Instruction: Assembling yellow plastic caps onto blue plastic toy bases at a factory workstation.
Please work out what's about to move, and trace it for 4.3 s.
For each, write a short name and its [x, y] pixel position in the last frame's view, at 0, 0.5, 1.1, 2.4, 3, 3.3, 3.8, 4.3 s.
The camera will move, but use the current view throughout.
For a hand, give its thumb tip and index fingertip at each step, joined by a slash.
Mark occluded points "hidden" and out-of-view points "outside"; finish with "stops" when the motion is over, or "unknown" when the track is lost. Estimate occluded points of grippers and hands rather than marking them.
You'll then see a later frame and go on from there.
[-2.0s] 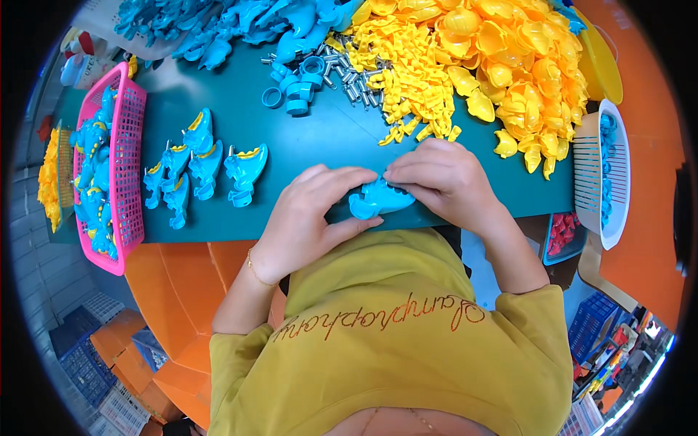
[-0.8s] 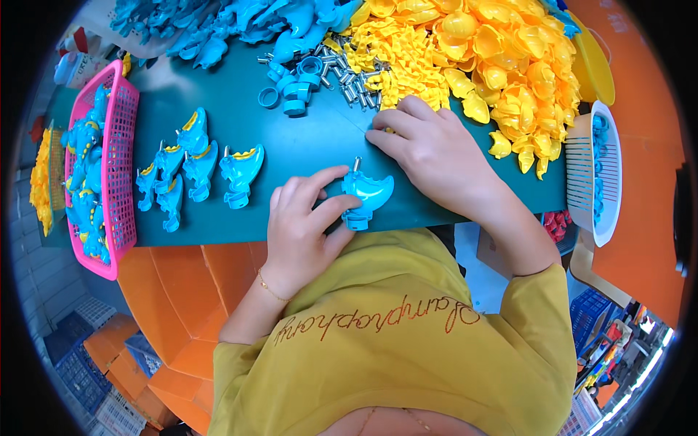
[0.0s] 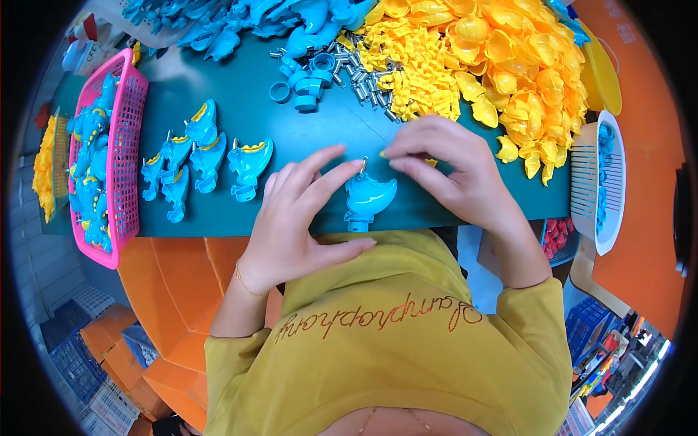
blue toy shell: [369, 198] [372, 198] [367, 186] [271, 115] stops
blue toy shell: hidden hidden hidden hidden hidden [359, 166] [358, 173] [369, 202]
blue toy shell: hidden hidden hidden hidden [373, 80] [363, 94] stops
yellow toothed strip: [431, 162] [382, 177] [377, 164] [278, 103] stops
yellow toothed strip: hidden hidden hidden hidden [426, 149] [422, 158] [425, 183] [438, 186]
small metal pin: [363, 165] [365, 164] [362, 150] [260, 95] stops
handful of blue toy shells: hidden hidden hidden [203, 20] [375, 124] [381, 130] stops
left hand: [369, 240]/[363, 171] [375, 236]/[365, 173] [358, 220]/[346, 169] [211, 33]/[201, 14] [344, 170]/[380, 146] [330, 207]/[351, 199] [345, 213]/[336, 194] [351, 239]/[363, 219]
right hand: [400, 169]/[387, 154] [392, 188]/[390, 178] [397, 188]/[379, 164] [395, 186]/[389, 176] [439, 162]/[443, 147] [432, 166]/[436, 159] [422, 192]/[424, 179] [441, 194]/[440, 181]

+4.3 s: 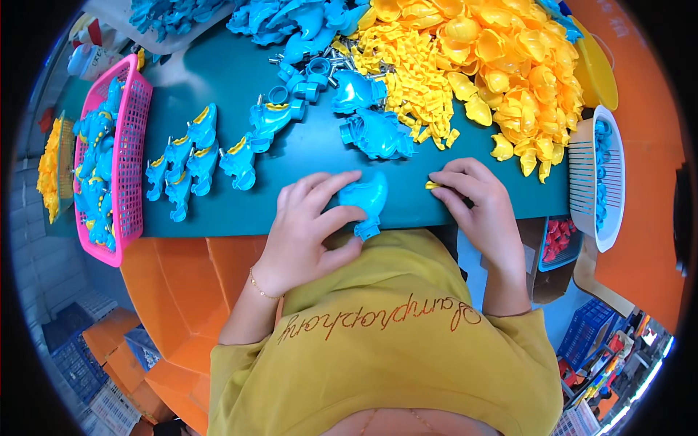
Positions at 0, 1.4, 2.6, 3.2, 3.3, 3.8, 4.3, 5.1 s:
blue toy shell: [365, 202] [373, 199] [380, 210] [383, 212] [383, 212] [370, 218] [238, 194] [235, 195]
blue toy shell: hidden hidden hidden hidden hidden [390, 138] [384, 130] [381, 197]
yellow toothed strip: [433, 185] [381, 184] [398, 200] [401, 204] [401, 204] [383, 204] hidden hidden
small metal pin: hidden hidden [396, 187] [393, 192] [392, 191] [366, 189] [222, 177] [220, 177]
left hand: [348, 239]/[360, 219] [370, 241]/[359, 217] [370, 250]/[364, 223] [367, 256]/[367, 227] [367, 256]/[367, 227] [356, 259]/[349, 232] [254, 224]/[233, 207] [379, 245]/[379, 212]
right hand: [436, 193]/[435, 180] [417, 142]/[404, 130] [400, 185]/[394, 174] [398, 191]/[395, 192] [396, 191]/[392, 191] [386, 191]/[384, 177] [402, 158]/[407, 142] [396, 238]/[389, 215]

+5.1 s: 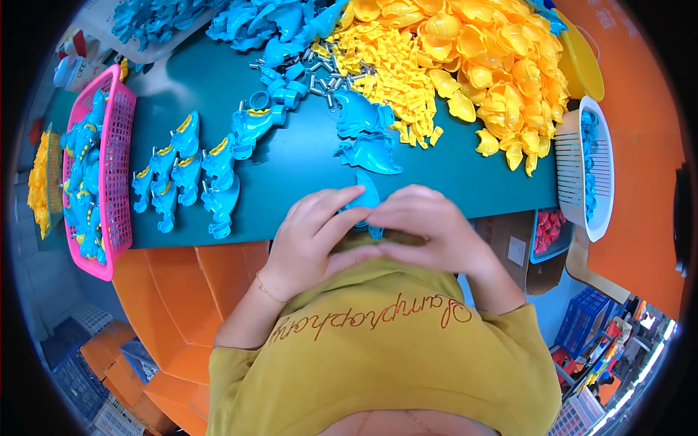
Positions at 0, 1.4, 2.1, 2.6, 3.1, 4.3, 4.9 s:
blue toy shell: [366, 198] [373, 202] [372, 201] [368, 201] [355, 199] [357, 204] [199, 100]
blue toy shell: [371, 154] [371, 154] [371, 154] [371, 154] [371, 154] hidden [386, 144]
yellow toothed strip: hidden [379, 183] [375, 179] [373, 185] [362, 183] hidden [206, 84]
small metal pin: hidden hidden hidden hidden [329, 81] hidden [188, 81]
left hand: [368, 246]/[365, 213] [370, 244]/[362, 213] [373, 243]/[364, 214] [366, 244]/[357, 218] [353, 243]/[343, 216] [354, 246]/[346, 218] [215, 136]/[201, 116]
right hand: [384, 238]/[376, 215] [390, 193]/[385, 183] [388, 189]/[385, 181] [388, 179]/[379, 163] [339, 77]/[336, 72] [366, 189]/[357, 182] [405, 156]/[403, 142]

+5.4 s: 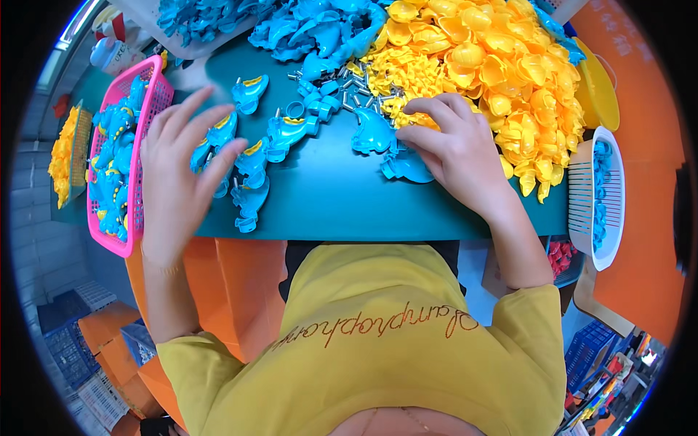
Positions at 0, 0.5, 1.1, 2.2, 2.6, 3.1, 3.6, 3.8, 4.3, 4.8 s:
blue toy shell: [407, 167] [405, 181] [390, 222] [386, 206] [387, 206] [385, 205] [383, 203] [380, 203] [381, 201] [388, 206]
yellow toothed strip: hidden hidden hidden [432, 161] [417, 184] hidden hidden hidden hidden [435, 202]
left hand: [240, 147]/[233, 113] [371, 208]/[387, 188] [386, 252]/[390, 218] [384, 246]/[372, 218] [387, 245]/[372, 219] [383, 245]/[372, 218] [379, 240]/[368, 214] [380, 241]/[368, 215] [381, 239]/[368, 214] [385, 243]/[373, 217]
right hand: [424, 146]/[399, 132] [400, 154]/[390, 141] [432, 171]/[434, 159] [434, 176]/[434, 157] [430, 192]/[428, 182] [426, 255]/[424, 244] [415, 212]/[413, 202] [388, 209]/[386, 198] [385, 222]/[387, 210] [428, 213]/[430, 206]

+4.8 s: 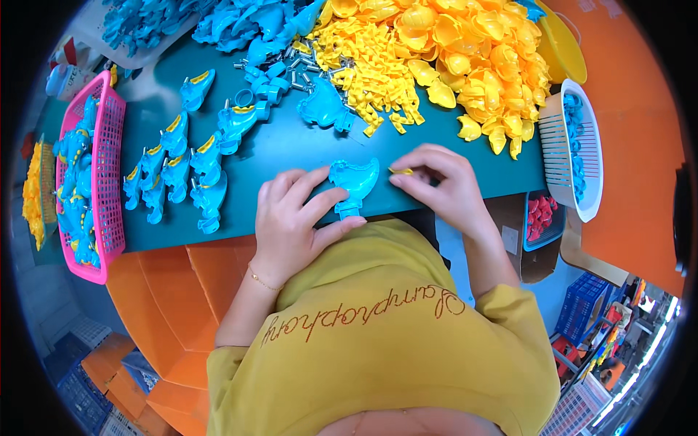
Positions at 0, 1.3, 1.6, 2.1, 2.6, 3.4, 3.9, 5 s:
blue toy shell: [353, 182] [354, 189] [353, 187] [355, 182] [357, 184] [357, 188] [271, 179] [240, 174]
blue toy shell: [325, 107] [325, 107] [325, 107] [325, 107] [325, 107] [325, 107] [325, 107] [351, 183]
yellow toothed strip: [402, 171] [357, 164] [355, 165] [361, 165] [363, 166] [365, 171] [273, 161] [242, 157]
small metal pin: hidden hidden hidden hidden hidden [345, 155] [252, 157] [227, 157]
left hand: [356, 222]/[339, 196] [361, 228]/[347, 200] [362, 227]/[347, 199] [360, 222]/[343, 199] [361, 225]/[345, 201] [354, 229]/[344, 206] [282, 215]/[258, 201] [340, 217]/[348, 194]
right hand: [397, 184]/[398, 176] [360, 175]/[362, 166] [367, 182]/[358, 166] [371, 145]/[359, 131] [356, 116]/[356, 107] [343, 162]/[345, 157] [385, 158]/[383, 150] [387, 127]/[389, 116]

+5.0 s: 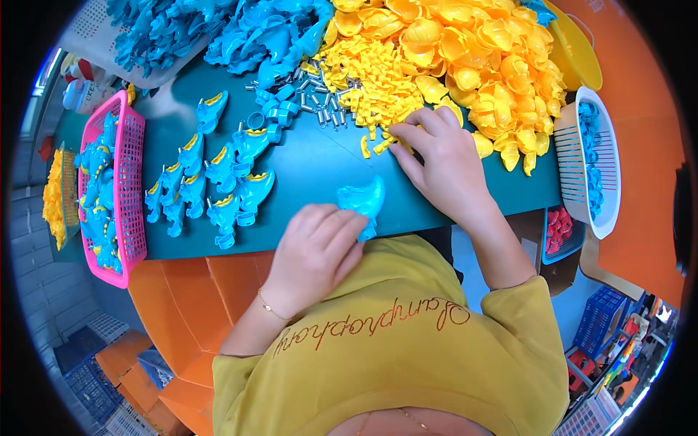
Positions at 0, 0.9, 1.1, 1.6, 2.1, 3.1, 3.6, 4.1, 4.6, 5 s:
blue toy shell: [362, 203] [370, 209] [370, 209] [369, 206] [364, 202] [365, 206] [182, 143] [161, 136] [158, 141] [154, 147]
yellow toothed strip: [389, 136] [374, 190] [373, 190] [371, 189] [368, 185] [371, 188] [177, 127] [159, 128] [157, 131] [155, 135]
small metal pin: hidden hidden hidden hidden [327, 103] [344, 184] [158, 129] [150, 131] [147, 134] [145, 137]
handful of blue toy shells: hidden hidden hidden hidden hidden hidden [286, 31] [286, 31] [289, 20] [310, 46]
left hand: [351, 236]/[358, 214] [378, 246]/[359, 220] [379, 245]/[359, 221] [379, 245]/[359, 220] [374, 239]/[352, 220] [370, 245]/[355, 220] [218, 177]/[194, 161] [180, 123]/[161, 111] [272, 36]/[283, 4] [300, 70]/[299, 28]
right hand: [397, 147]/[399, 136] [383, 204]/[385, 190] [387, 203]/[385, 192] [403, 205]/[389, 191] [348, 129]/[346, 118] [349, 179]/[354, 176] [403, 166]/[402, 162] [398, 161]/[402, 154] [384, 176]/[385, 167] [385, 177]/[386, 167]

